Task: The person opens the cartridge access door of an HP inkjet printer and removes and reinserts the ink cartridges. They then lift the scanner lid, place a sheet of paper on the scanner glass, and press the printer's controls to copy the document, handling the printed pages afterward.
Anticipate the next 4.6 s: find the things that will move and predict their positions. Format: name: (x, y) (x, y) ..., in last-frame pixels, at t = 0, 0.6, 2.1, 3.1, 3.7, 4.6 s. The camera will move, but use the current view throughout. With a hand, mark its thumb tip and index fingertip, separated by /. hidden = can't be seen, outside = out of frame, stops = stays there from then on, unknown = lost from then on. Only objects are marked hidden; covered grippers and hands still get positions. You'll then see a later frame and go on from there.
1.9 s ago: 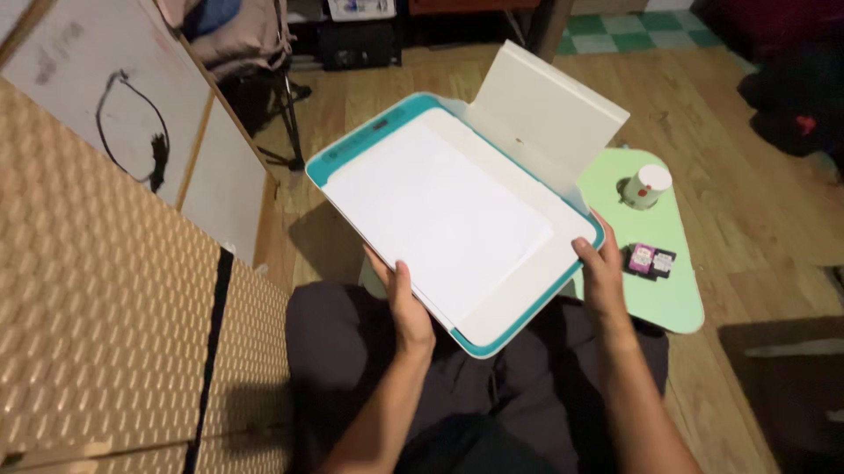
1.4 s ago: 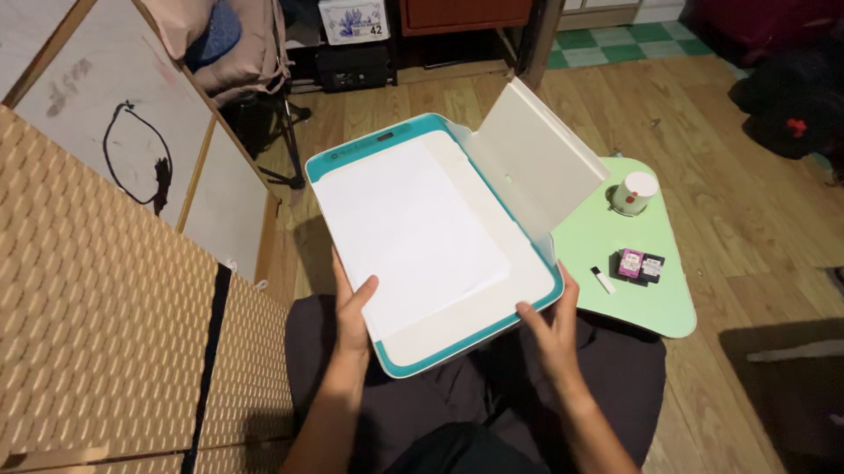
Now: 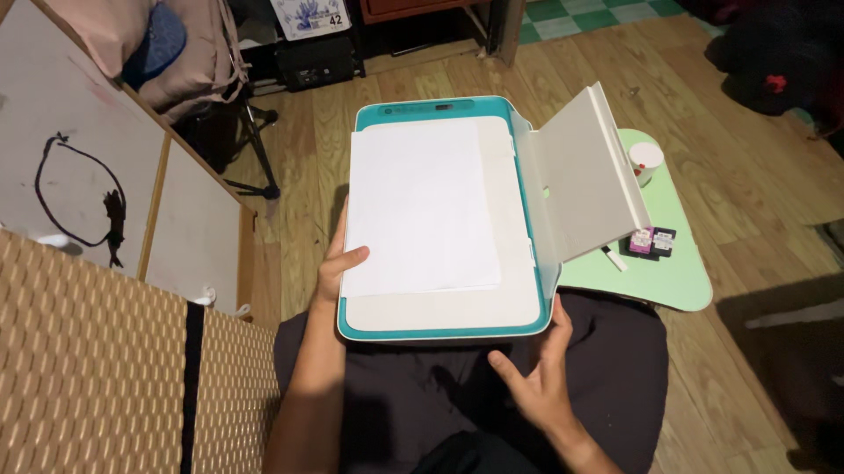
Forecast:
white and teal HP printer: (446, 221) (473, 201) (434, 221) (451, 215) stops
white paper input tray: (587, 178) (587, 178) (587, 178) (587, 178) (635, 168) (668, 116)
translucent paper feed guard: (535, 200) (535, 200) (535, 200) (535, 200) (574, 194) (569, 168)
left hand: (367, 248)/(361, 190) (397, 223)/(390, 171) (306, 256)/(311, 237) (365, 232)/(372, 192) (516, 257)/(537, 213) (528, 234)/(542, 227)
right hand: (490, 353)/(553, 294) (512, 332)/(581, 275) (595, 304)/(628, 260) (553, 258)/(536, 239) (621, 247)/(662, 200) (671, 203)/(653, 196)

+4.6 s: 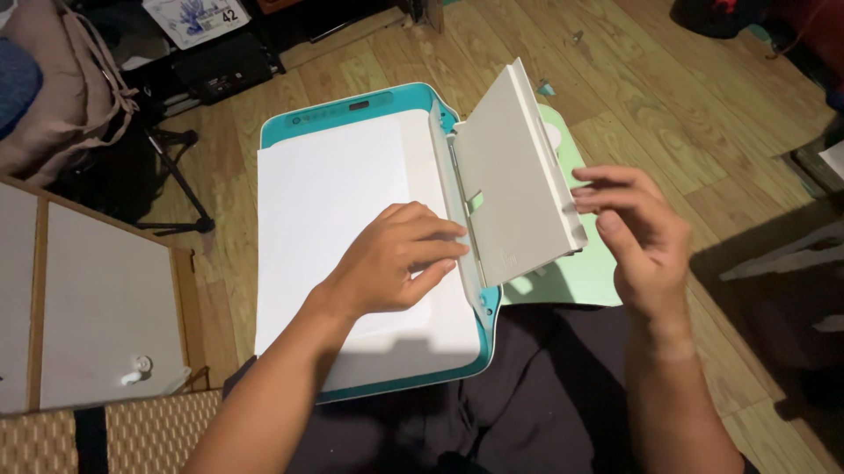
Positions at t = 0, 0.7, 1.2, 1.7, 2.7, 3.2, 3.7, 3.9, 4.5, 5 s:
white paper input tray: (517, 178) (513, 174) (492, 171) (480, 190) hidden hidden hidden hidden hidden hidden
translucent paper feed guard: (456, 205) (445, 206) (444, 204) (451, 200) (463, 205) (452, 214) (369, 271) stops
left hand: (447, 266)/(462, 255) (451, 267)/(460, 256) (451, 264)/(462, 254) (452, 265)/(463, 254) (448, 268)/(463, 239) (422, 230)/(413, 190) (276, 302)/(266, 276) (277, 323)/(294, 295) (347, 377)/(318, 336) (219, 307)/(196, 301)
right hand: (601, 212)/(583, 200) (542, 140)/(532, 99) (500, 150)/(495, 113) (482, 184)/(482, 147) (489, 191)/(488, 169) (476, 234)/(475, 187) (481, 371)/(521, 296) (470, 374)/(511, 303) (507, 279)/(519, 224) (491, 248)/(530, 200)

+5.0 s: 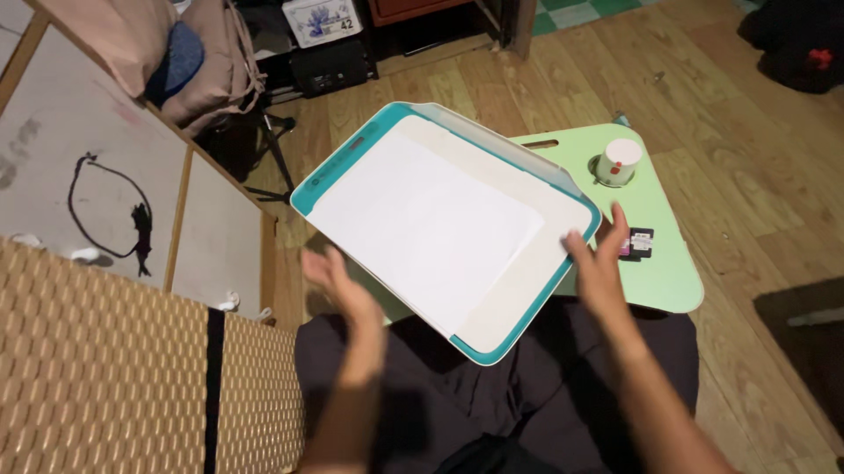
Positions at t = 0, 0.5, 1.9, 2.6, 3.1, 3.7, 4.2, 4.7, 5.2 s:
white and teal HP printer: (448, 226) (445, 225) (477, 210) stops
white scanner lid: (455, 232) (455, 232) (455, 232) (455, 232) (455, 232) (455, 232) (455, 232) (455, 232) (473, 209)
stack of blank white paper: (426, 224) (426, 224) (426, 224) (464, 238) (463, 215) (502, 91) (498, 127) (518, 111) (663, 100)
left hand: (330, 248)/(305, 245) (295, 183)/(312, 172) (391, 312)/(340, 269) (367, 310)/(366, 290) (377, 260)/(310, 231) (429, 154)/(403, 119) (441, 171)/(429, 151) (449, 217)/(426, 169) (462, 287)/(470, 256)
right hand: (567, 237)/(606, 203) (455, 360)/(567, 278) (560, 293)/(620, 230) (571, 288)/(575, 249) (545, 235)/(535, 215) (544, 164)/(533, 152) (541, 168)/(543, 135) (568, 170)/(568, 152) (695, 166)/(719, 141)

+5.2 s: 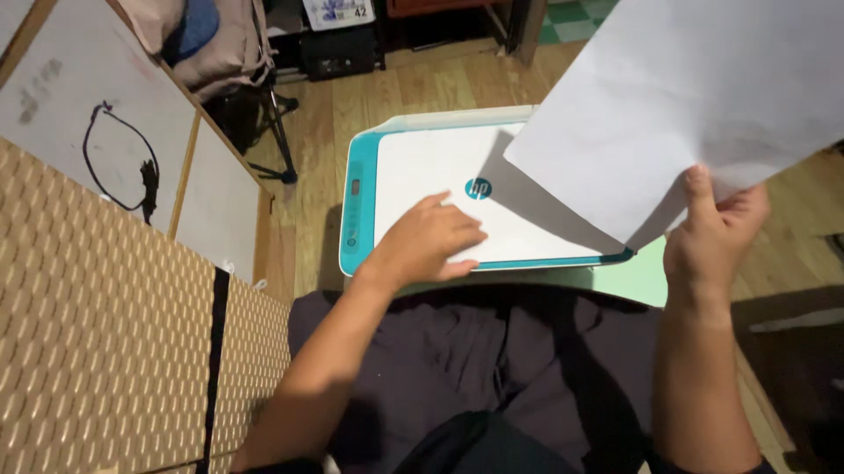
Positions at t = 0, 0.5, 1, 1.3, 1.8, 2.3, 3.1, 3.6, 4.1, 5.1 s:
white scanner lid: (488, 192) (524, 95) (508, 26) (504, 21) (500, 25) (496, 26) (489, 33) stops
stack of blank white paper: (673, 105) (798, 85) (516, 197) (489, 199) (486, 197) (484, 195) (480, 190) (490, 193) (486, 197) (508, 153)
left hand: (472, 264)/(482, 236) (449, 110)/(473, 86) outside outside outside (424, 4)/outside (450, 205)/(398, 165) (480, 192)/(455, 135) (489, 196)/(454, 138) (485, 138)/(481, 119)
right hand: (695, 168)/(717, 147) (799, 209)/(820, 189) (579, 247)/(548, 202) (511, 254)/(486, 217) (501, 253)/(501, 212) (518, 231)/(558, 189) (524, 224)/(571, 175) (535, 221)/(561, 192) (527, 232)/(545, 211) (558, 204)/(644, 162)

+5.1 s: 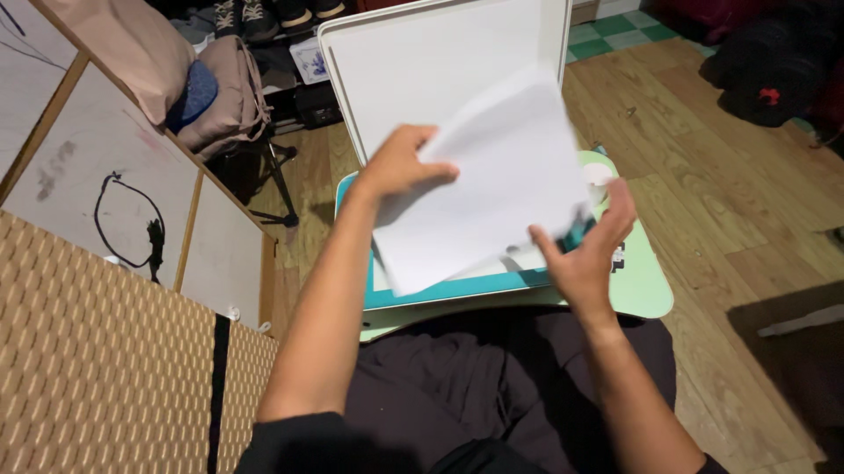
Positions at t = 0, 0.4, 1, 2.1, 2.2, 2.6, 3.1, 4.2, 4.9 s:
stack of blank white paper: (481, 184) (422, 116) (446, 152) (454, 159) (451, 167) (455, 222) hidden hidden hidden
printed sheet of paper: hidden (455, 114) hidden hidden hidden hidden (469, 230) (452, 223) (453, 222)
left hand: (454, 174)/(451, 157) (423, 164)/(397, 146) (410, 187)/(402, 169) (413, 196)/(417, 182) (414, 195)/(422, 193) (416, 223)/(430, 211) (343, 235)/(368, 224) (384, 261)/(371, 245) (402, 286)/(375, 239)
right hand: (531, 229)/(605, 183) (520, 186)/(523, 162) (507, 185)/(511, 152) (515, 194)/(515, 170) (518, 192)/(520, 171) (520, 213)/(519, 183) (501, 266)/(474, 251) (499, 260)/(526, 224) (491, 269)/(519, 222)

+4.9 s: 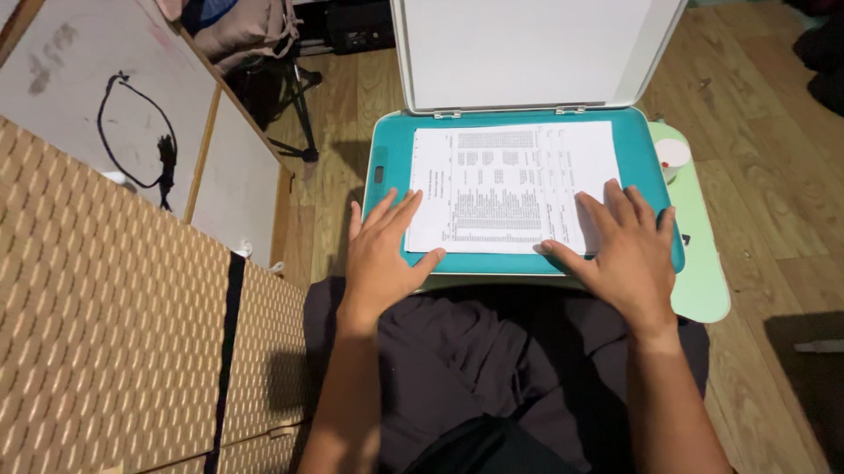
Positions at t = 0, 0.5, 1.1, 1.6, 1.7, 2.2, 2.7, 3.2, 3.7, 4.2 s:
printed sheet of paper: (512, 187) (515, 186) (533, 162) (589, 134) (591, 133) (595, 138) (593, 131) (562, 173) (544, 179) (528, 153)
left hand: (441, 252)/(418, 194) (424, 251)/(426, 189) (454, 254)/(466, 191) (419, 247)/(425, 213) (418, 247)/(423, 208) (424, 261)/(429, 200) (413, 237)/(426, 218) (466, 209)/(469, 200) (501, 213)/(437, 169) (452, 129)/(445, 113)
right hand: (545, 247)/(586, 198) (542, 249)/(585, 199) (534, 206)/(536, 208) (590, 185)/(574, 197) (589, 185)/(573, 196) (605, 181)/(585, 175) (593, 181)/(579, 180) (526, 223)/(539, 198) (504, 249)/(506, 220) (594, 164)/(613, 128)

